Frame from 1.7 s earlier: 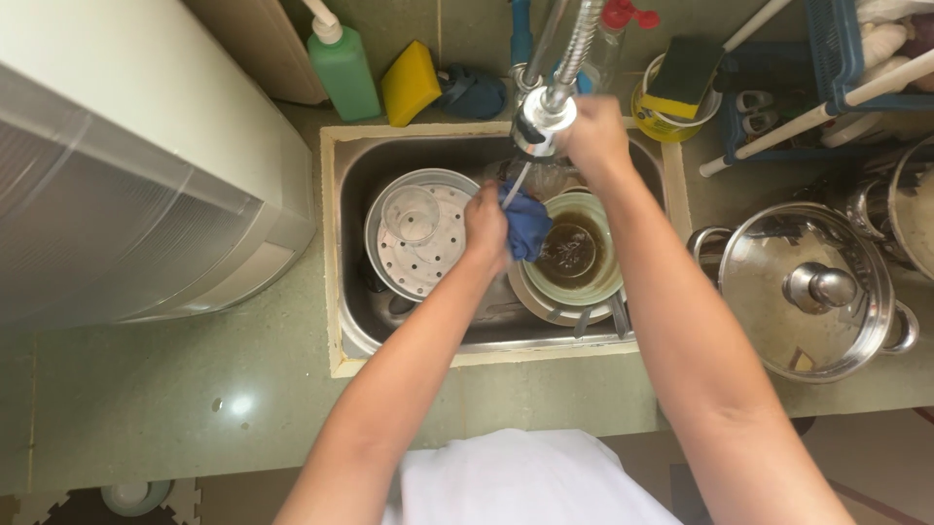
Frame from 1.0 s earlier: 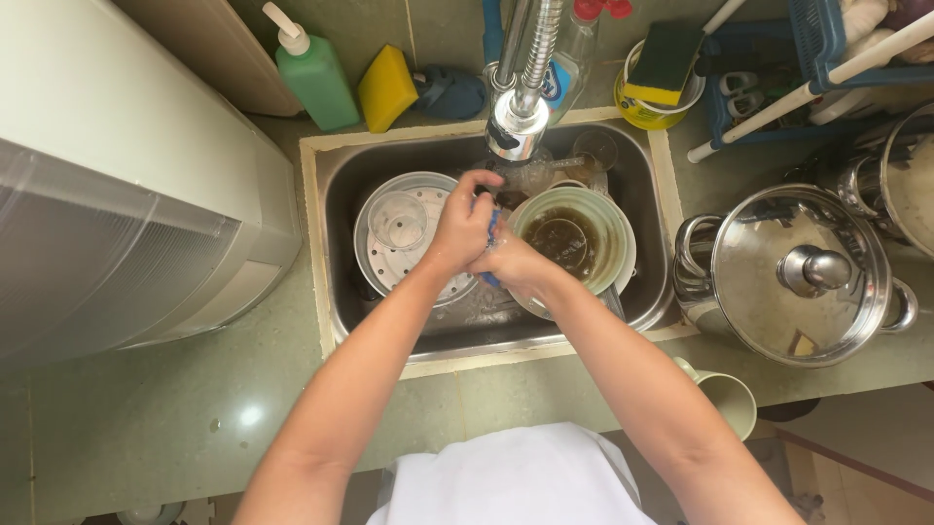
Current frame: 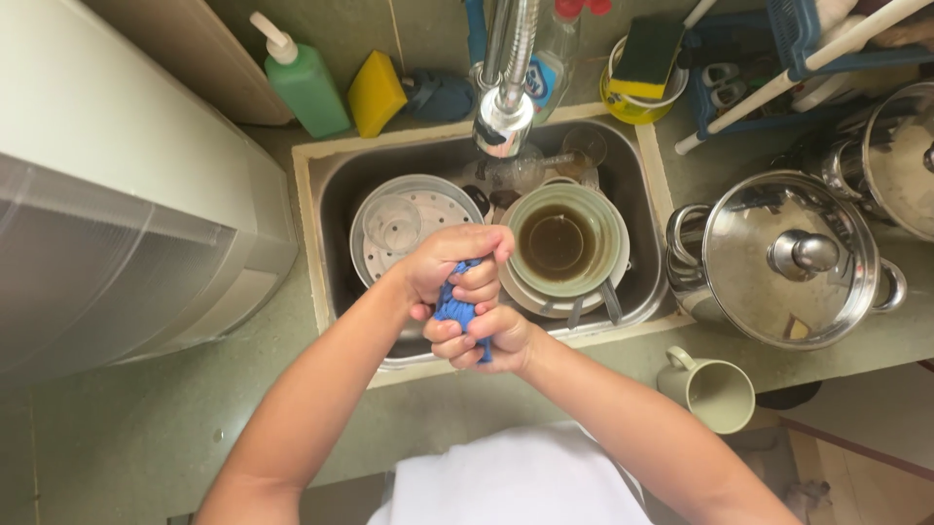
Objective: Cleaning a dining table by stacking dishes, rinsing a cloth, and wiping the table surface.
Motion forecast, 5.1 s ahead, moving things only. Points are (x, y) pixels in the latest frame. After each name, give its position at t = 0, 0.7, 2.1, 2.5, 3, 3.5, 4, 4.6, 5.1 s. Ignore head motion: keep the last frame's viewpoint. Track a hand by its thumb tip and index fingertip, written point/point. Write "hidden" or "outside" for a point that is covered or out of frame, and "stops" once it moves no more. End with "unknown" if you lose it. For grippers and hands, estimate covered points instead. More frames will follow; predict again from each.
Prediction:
blue cloth: (458, 299) (468, 242) (508, 272) (451, 297) (421, 390) outside outside outside outside
left hand: (494, 231)/(497, 259) (419, 198)/(426, 188) (435, 255)/(472, 248) (439, 285)/(447, 266) (349, 417)/(351, 351) outside outside outside outside
right hand: (483, 328)/(427, 317) (457, 247)/(471, 225) (509, 285)/(506, 247) (501, 288)/(516, 240) (471, 344)/(456, 340) outside outside outside outside

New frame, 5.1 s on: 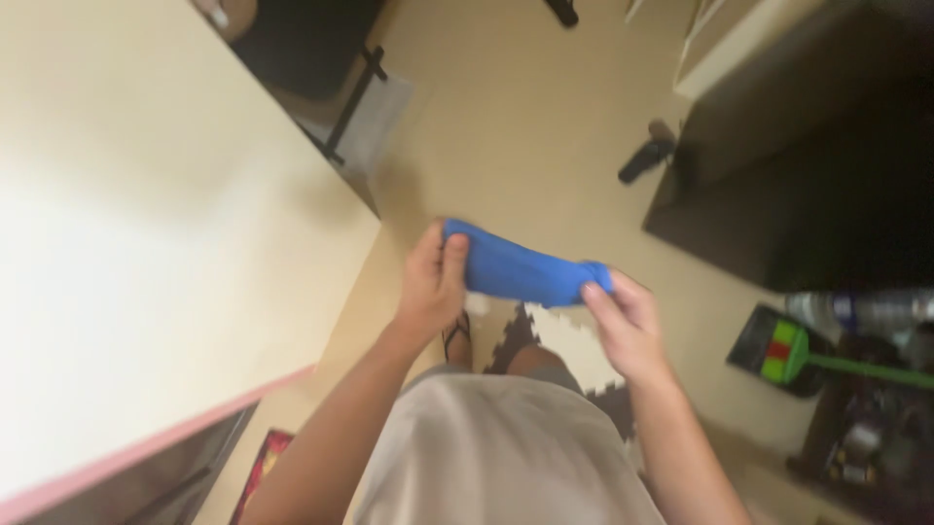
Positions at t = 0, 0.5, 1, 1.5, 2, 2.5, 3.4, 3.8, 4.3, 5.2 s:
blue cloth: (522, 271) (532, 55) outside outside outside outside outside outside outside outside
left hand: (462, 235)/(464, 237) outside (319, 7)/(319, 1) outside outside outside outside outside outside outside
right hand: (588, 288)/(570, 280) outside outside outside outside outside outside outside outside outside

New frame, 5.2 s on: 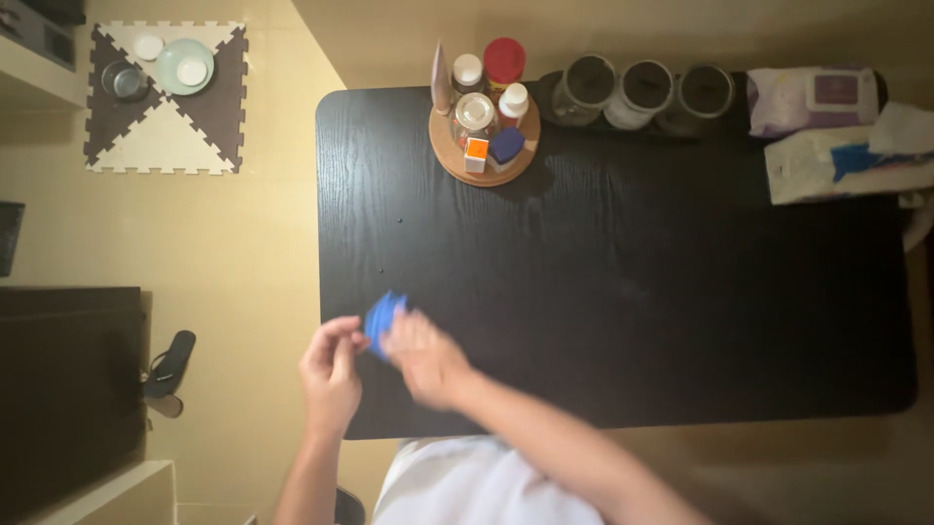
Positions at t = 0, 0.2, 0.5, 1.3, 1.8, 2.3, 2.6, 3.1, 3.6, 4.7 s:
blue cloth: (387, 324) (539, 323) (581, 246) (568, 222) (659, 343) (433, 327) (764, 343) (665, 292) (891, 252) (708, 230)
white and blue tissue pack: (846, 163) (846, 163) (846, 163) (846, 163) (846, 163) (846, 163) (846, 163) (846, 163) (846, 163) (631, 260)
left hand: (346, 335)/(354, 324) (319, 337)/(329, 327) (275, 387)/(283, 376) (256, 378)/(267, 368) (275, 340)/(283, 329) (386, 315)/(400, 303) (437, 319)/(447, 307) (601, 329)/(609, 318) (654, 300)/(660, 285) (638, 314)/(638, 284)
right hand: (408, 363)/(393, 337) (535, 350)/(541, 341) (569, 265)/(585, 244) (566, 292)/(580, 264) (599, 361)/(598, 331) (452, 367)/(438, 346) (756, 365)/(754, 340) (679, 329)/(666, 305) (852, 274)/(878, 244) (726, 277)/(717, 258)

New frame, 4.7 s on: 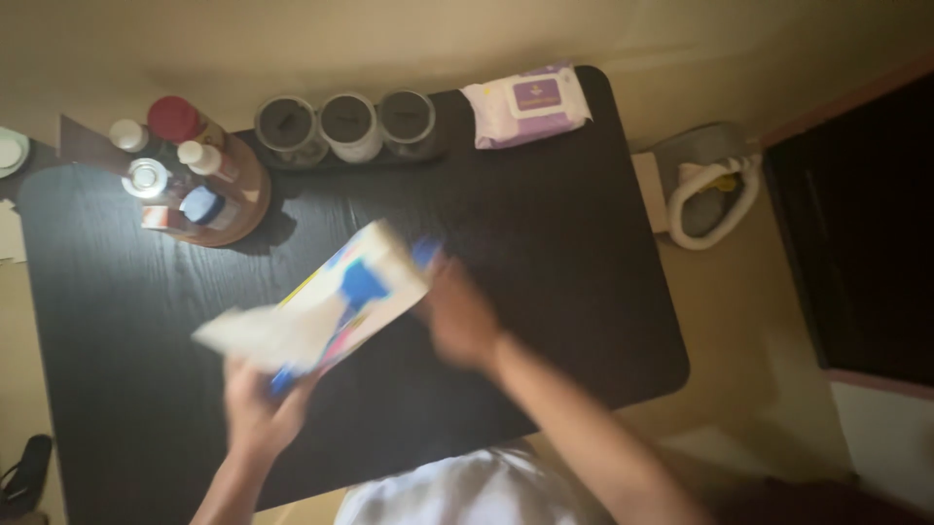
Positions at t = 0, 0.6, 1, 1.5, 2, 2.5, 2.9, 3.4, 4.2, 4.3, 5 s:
blue cloth: (426, 257) (467, 186) (606, 207) (382, 393) (516, 210) (653, 310) (555, 335) (361, 198) (79, 410) (127, 494) (258, 432)
white and blue tissue pack: (343, 303) (269, 390) (242, 427) (255, 394) (219, 404) (491, 281) (554, 254) stops
left hand: (315, 369)/(297, 340) (255, 451)/(198, 422) (235, 498)/(175, 473) (241, 465)/(197, 451) (203, 488)/(153, 474) (452, 332)/(435, 317) (460, 325)/(417, 266) (26, 523)/(2, 513) outside outside outside
right hand: (451, 301)/(443, 282) (469, 215)/(467, 189) (581, 236)/(588, 219) (406, 428)/(384, 412) (505, 295)/(500, 274) (632, 346)/(630, 315) (534, 380)/(528, 354) (316, 240)/(315, 212) (11, 458)/outside outside/(39, 524) (203, 462)/(194, 451)

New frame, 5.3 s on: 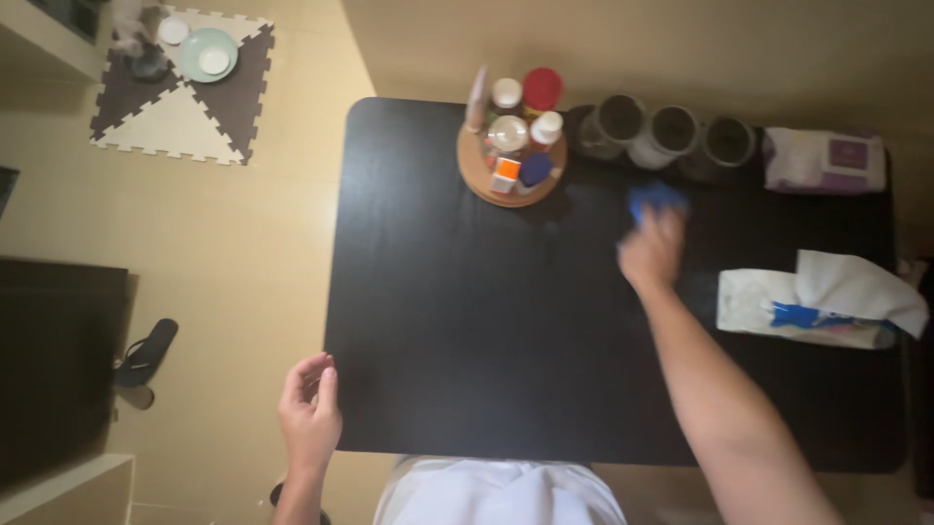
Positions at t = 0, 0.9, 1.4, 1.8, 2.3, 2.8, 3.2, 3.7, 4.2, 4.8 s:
blue cloth: (657, 204) (857, 359) (570, 302) (868, 345) (629, 372) (714, 320) (697, 346) (697, 346) (697, 346) (595, 269)
white and blue tissue pack: (806, 309) (797, 314) (506, 313) (446, 353) (499, 314) (532, 335) (526, 338) (526, 338) (526, 338) (518, 314)
black wooden dining table: (613, 284) (613, 284) (613, 284) (613, 284) (613, 284) (613, 284) (613, 284) (591, 293) (594, 287) (603, 285)
left hand: (328, 372)/(325, 359) (782, 344)/(797, 283) (542, 374)/(498, 336) (488, 407)/(437, 374) (528, 375)/(482, 341) (534, 391)/(505, 346) (321, 441)/(305, 446) (307, 426)/(327, 400) (322, 417)/(326, 417) (520, 360)/(474, 326)
right hand: (634, 232)/(642, 204) (849, 372)/(869, 351) (622, 338)/(612, 320) (867, 354)/(887, 341) (672, 412)/(662, 391) (722, 347)/(738, 323) (844, 463)/(828, 469) (814, 465)/(801, 453) (832, 461)/(822, 467) (610, 313)/(623, 275)

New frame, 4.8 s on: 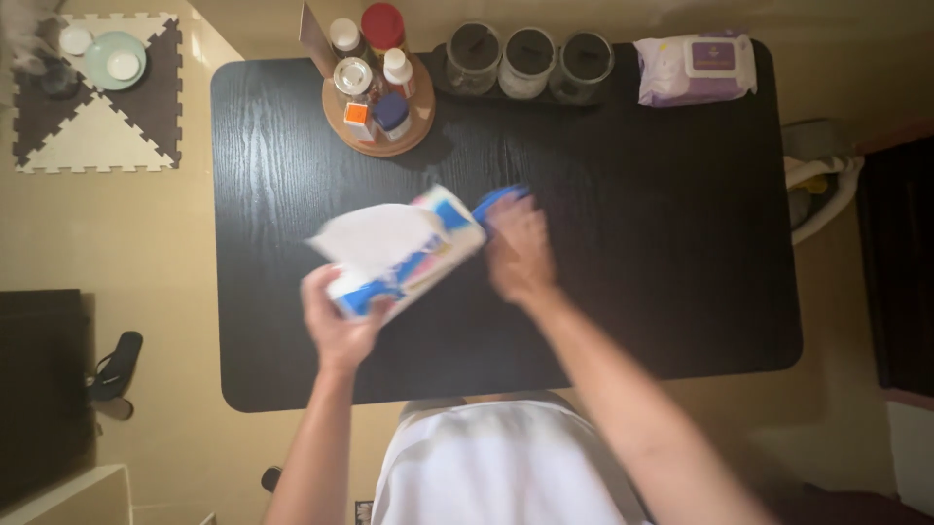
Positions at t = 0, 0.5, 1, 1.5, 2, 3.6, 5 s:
blue cloth: (502, 207) (758, 268) (373, 241) (660, 220) (367, 308) (279, 129) (697, 272)
white and blue tissue pack: (404, 258) (182, 350) (247, 320) (273, 316) (247, 277) (130, 482) (375, 284)
left hand: (389, 297)/(338, 271) (199, 404)/(118, 394) (230, 381)/(172, 369) (245, 363)/(180, 350) (212, 331)/(150, 325) (111, 524)/outside (341, 334)/(290, 307)
right hand: (493, 243)/(499, 202) (725, 272)/(735, 246) (403, 274)/(380, 246) (624, 236)/(640, 210) (374, 333)/(348, 311) (236, 177)/(222, 144) (661, 291)/(666, 269)

